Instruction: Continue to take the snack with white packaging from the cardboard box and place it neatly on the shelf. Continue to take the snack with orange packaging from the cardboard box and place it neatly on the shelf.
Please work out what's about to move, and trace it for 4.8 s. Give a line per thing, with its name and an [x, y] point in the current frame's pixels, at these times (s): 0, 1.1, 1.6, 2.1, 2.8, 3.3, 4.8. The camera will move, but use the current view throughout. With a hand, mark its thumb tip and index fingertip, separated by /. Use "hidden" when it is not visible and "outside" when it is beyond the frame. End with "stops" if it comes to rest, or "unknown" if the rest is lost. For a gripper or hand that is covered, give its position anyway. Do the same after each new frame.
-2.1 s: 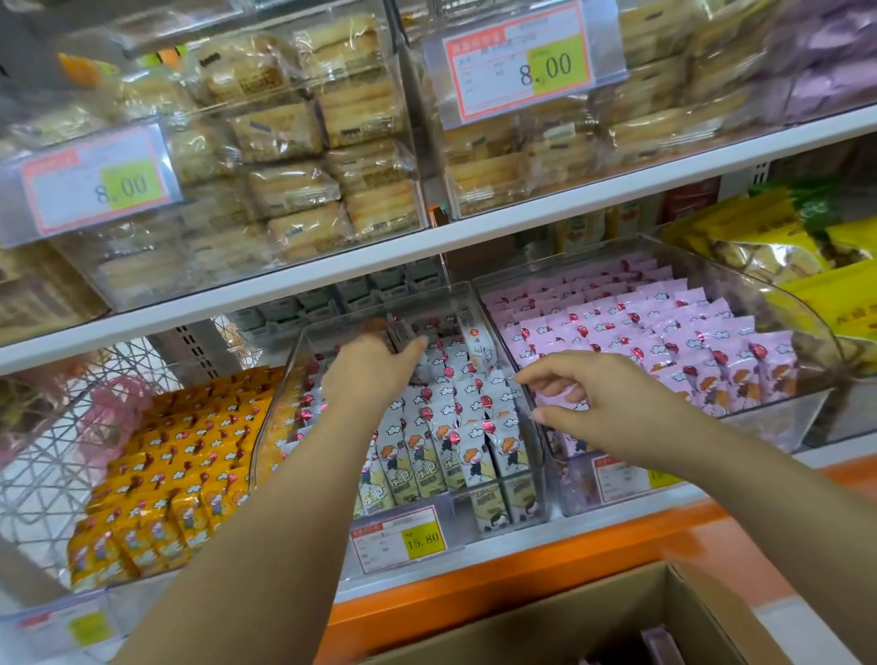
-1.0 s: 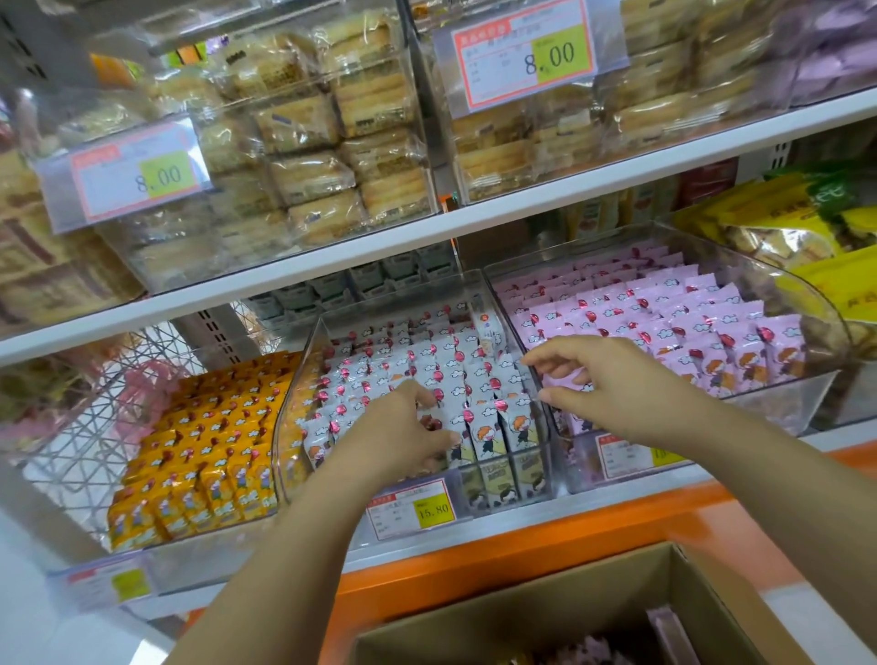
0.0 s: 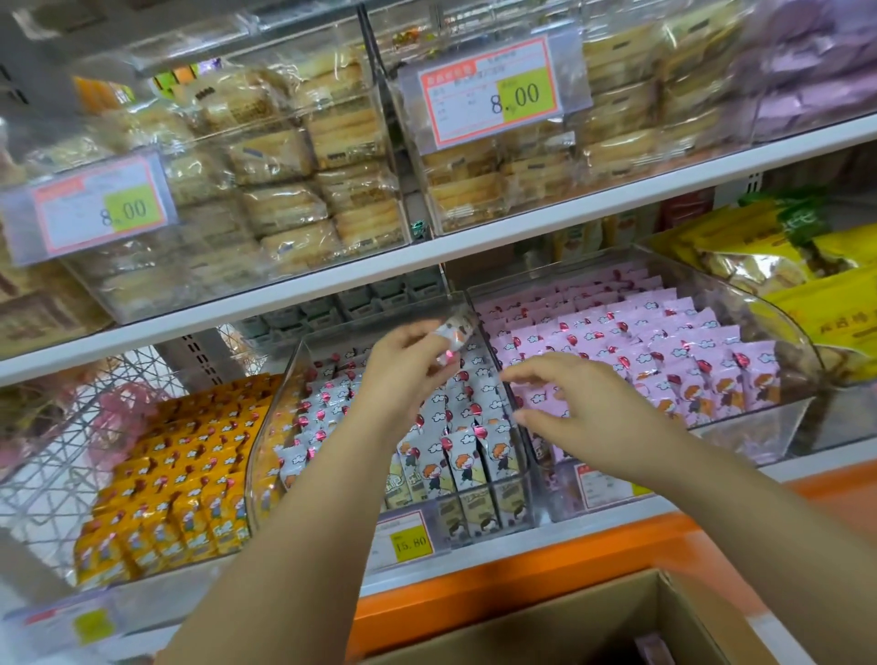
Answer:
white snack packet: [451, 339] [404, 458] [427, 486] hidden hidden hidden hidden
left hand: [449, 344]/[447, 333] [420, 470]/[414, 424] [427, 544]/[438, 519] outside outside outside outside
right hand: [509, 406]/[488, 366] [496, 422]/[477, 396] [498, 599]/[483, 583] outside outside outside outside

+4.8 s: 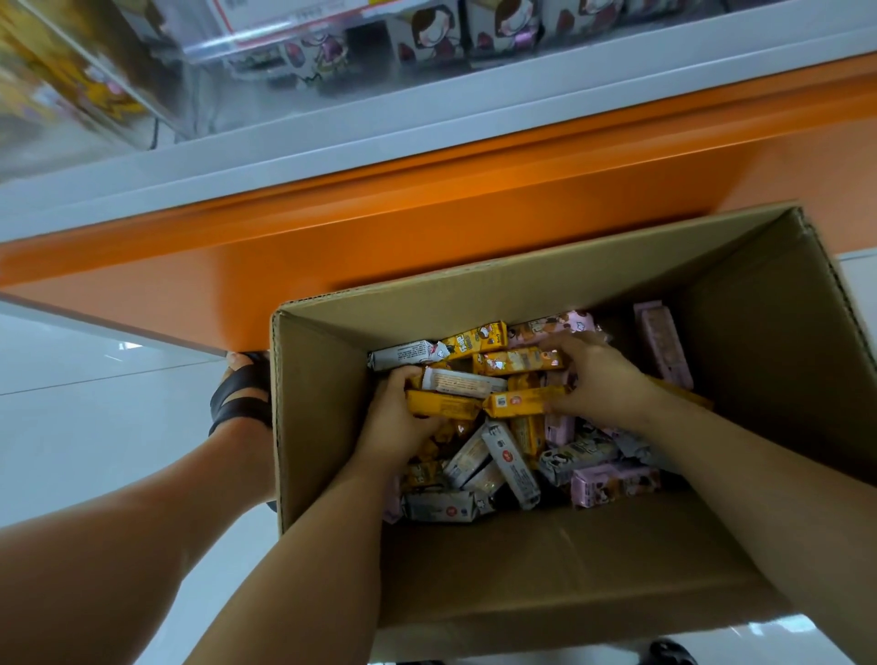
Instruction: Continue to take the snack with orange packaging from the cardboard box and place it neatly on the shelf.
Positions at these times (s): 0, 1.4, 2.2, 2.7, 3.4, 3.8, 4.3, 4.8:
bunch of orange snack packets: [482, 388] [452, 371] [498, 365] hidden hidden hidden hidden hidden
left hand: [448, 416]/[434, 370] [437, 384]/[395, 343] [474, 387]/[441, 318] unknown
right hand: [540, 403]/[534, 336] [482, 399]/[473, 325] [534, 401]/[512, 315] unknown

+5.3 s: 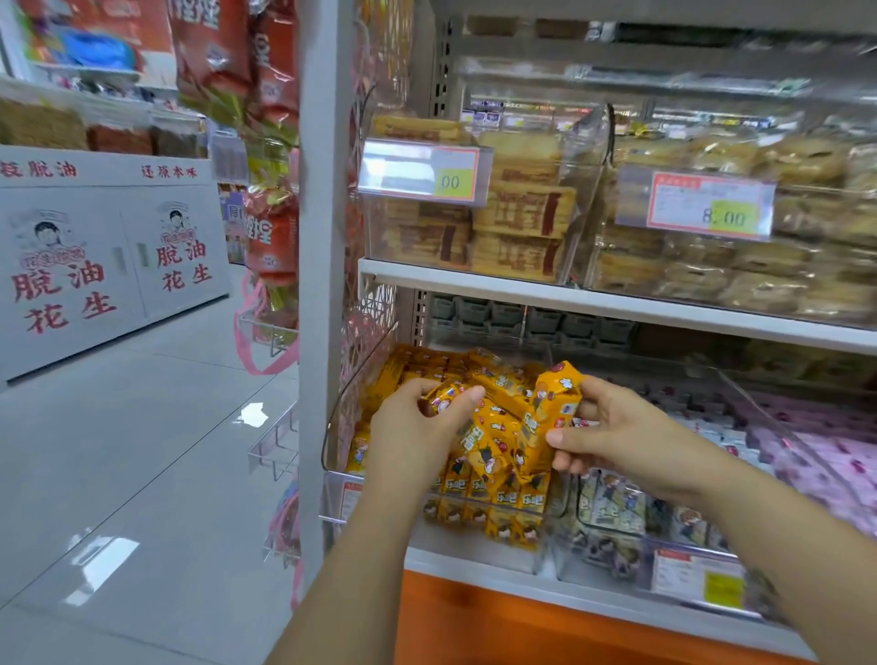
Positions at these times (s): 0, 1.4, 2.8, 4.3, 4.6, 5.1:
orange snack packet: [449, 400] [497, 431] [494, 525] stops
orange snack packet: [548, 418] [535, 454] [528, 532] stops
orange snack packet: hidden hidden [467, 400] [470, 463] [463, 502] [452, 503]
orange snack packet: hidden hidden [416, 381] [442, 446] [450, 420] [433, 456]
left hand: [478, 383]/[460, 398] [506, 459]/[498, 415] [396, 399]/[402, 366] [452, 458]/[459, 424] [459, 441]/[451, 391] [436, 461]/[428, 437]
right hand: [541, 438]/[531, 398] [538, 424]/[527, 399] [454, 422]/[470, 387] [453, 433]/[461, 392] [446, 429]/[450, 398] [470, 457]/[451, 438]

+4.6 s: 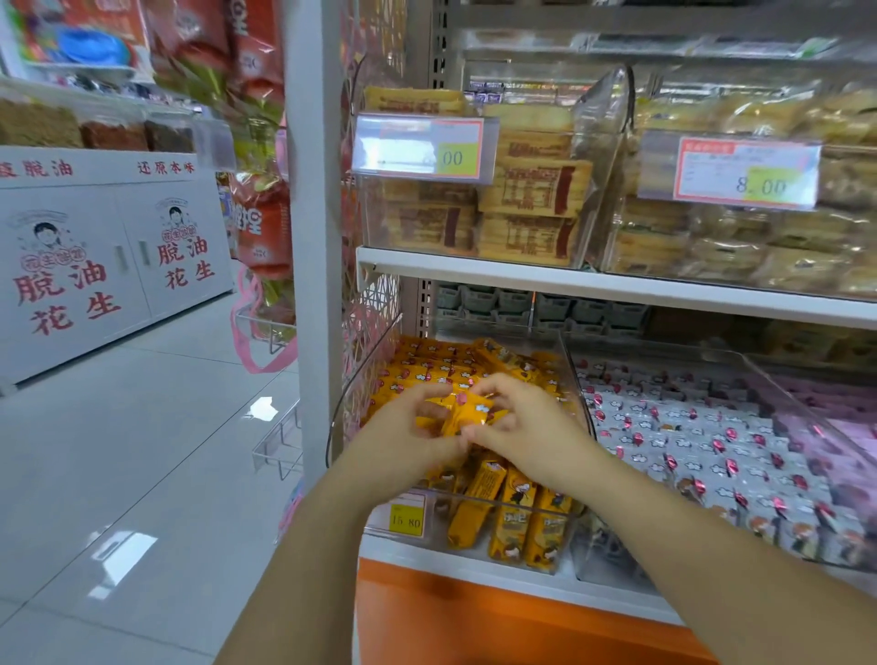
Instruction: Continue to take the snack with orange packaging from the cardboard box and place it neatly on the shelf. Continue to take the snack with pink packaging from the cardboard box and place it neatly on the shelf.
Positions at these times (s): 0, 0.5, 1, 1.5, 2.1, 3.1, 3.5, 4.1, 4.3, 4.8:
orange snack packet: [476, 503] [463, 503] [452, 505] [448, 519] [448, 519] [448, 519] hidden hidden hidden hidden
orange snack packet: [459, 417] [443, 454] [424, 450] [457, 470] [456, 470] hidden hidden hidden hidden hidden
orange snack packet: [502, 361] [502, 361] [502, 361] [502, 361] [497, 358] [455, 474] hidden hidden hidden hidden
left hand: [470, 438]/[460, 386] [446, 459]/[437, 434] [431, 457]/[420, 442] [459, 468]/[454, 440] [445, 433]/[442, 413] [425, 460]/[428, 418] [524, 471]/[536, 444] outside outside outside
right hand: [455, 426]/[459, 393] [482, 454]/[460, 434] [454, 470]/[451, 459] [491, 453]/[499, 459] [513, 386]/[499, 380] [477, 450]/[453, 443] [567, 512]/[540, 501] outside outside outside

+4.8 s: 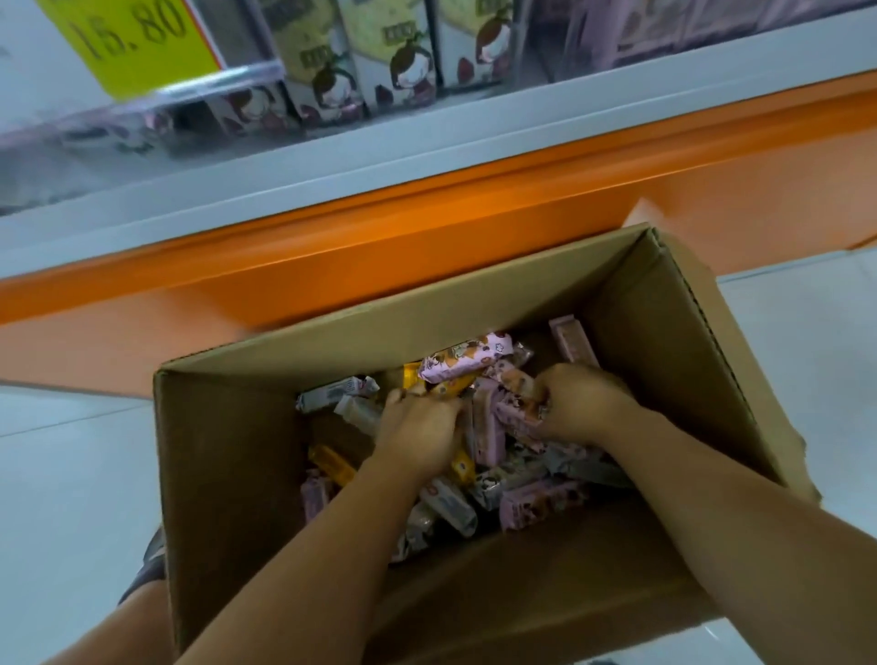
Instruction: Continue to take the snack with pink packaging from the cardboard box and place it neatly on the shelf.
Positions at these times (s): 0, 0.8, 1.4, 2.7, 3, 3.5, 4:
bunch of pink snack packets: [493, 415] [481, 410] [471, 410] [448, 412] [447, 415] [447, 417] [404, 393]
left hand: [460, 412]/[460, 407] [477, 402]/[470, 375] [455, 403]/[452, 372] [426, 397]/[416, 375] [428, 402]/[421, 375] [430, 403]/[426, 377] [386, 404]/[372, 388]
right hand: [524, 421]/[534, 404] [502, 440]/[509, 409] [483, 421]/[489, 363] [485, 423]/[483, 381] [475, 444]/[484, 399] [443, 411]/[453, 396] [395, 413]/[425, 349]

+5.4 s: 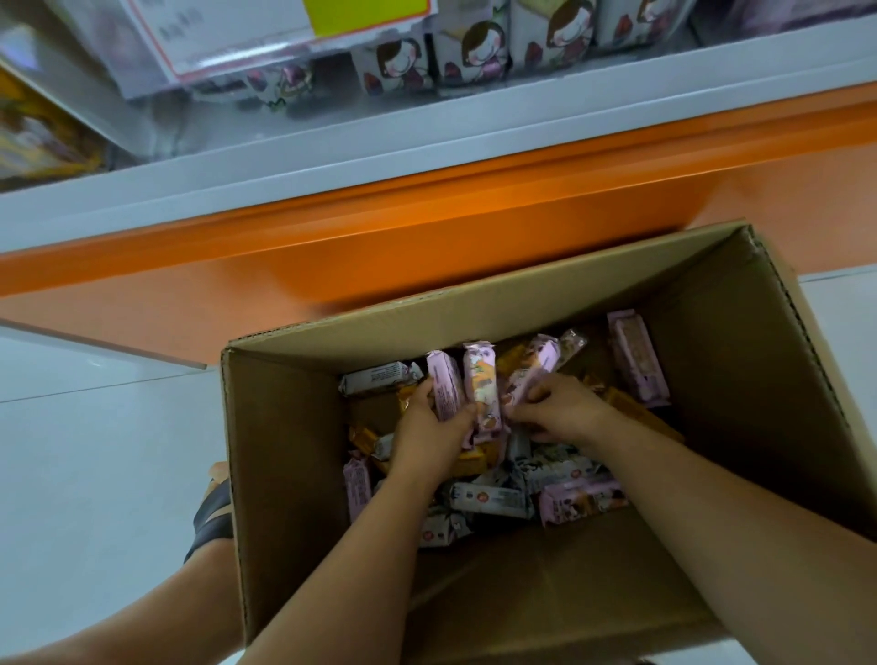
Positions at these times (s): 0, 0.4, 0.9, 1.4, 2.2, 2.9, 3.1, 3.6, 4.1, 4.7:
left hand: [476, 400]/[440, 375] [485, 396]/[456, 371] [489, 401]/[450, 368] [489, 391]/[449, 356] unknown
right hand: [504, 410]/[521, 420] [490, 399]/[513, 390] [485, 402]/[521, 370] [485, 386]/[512, 348] unknown

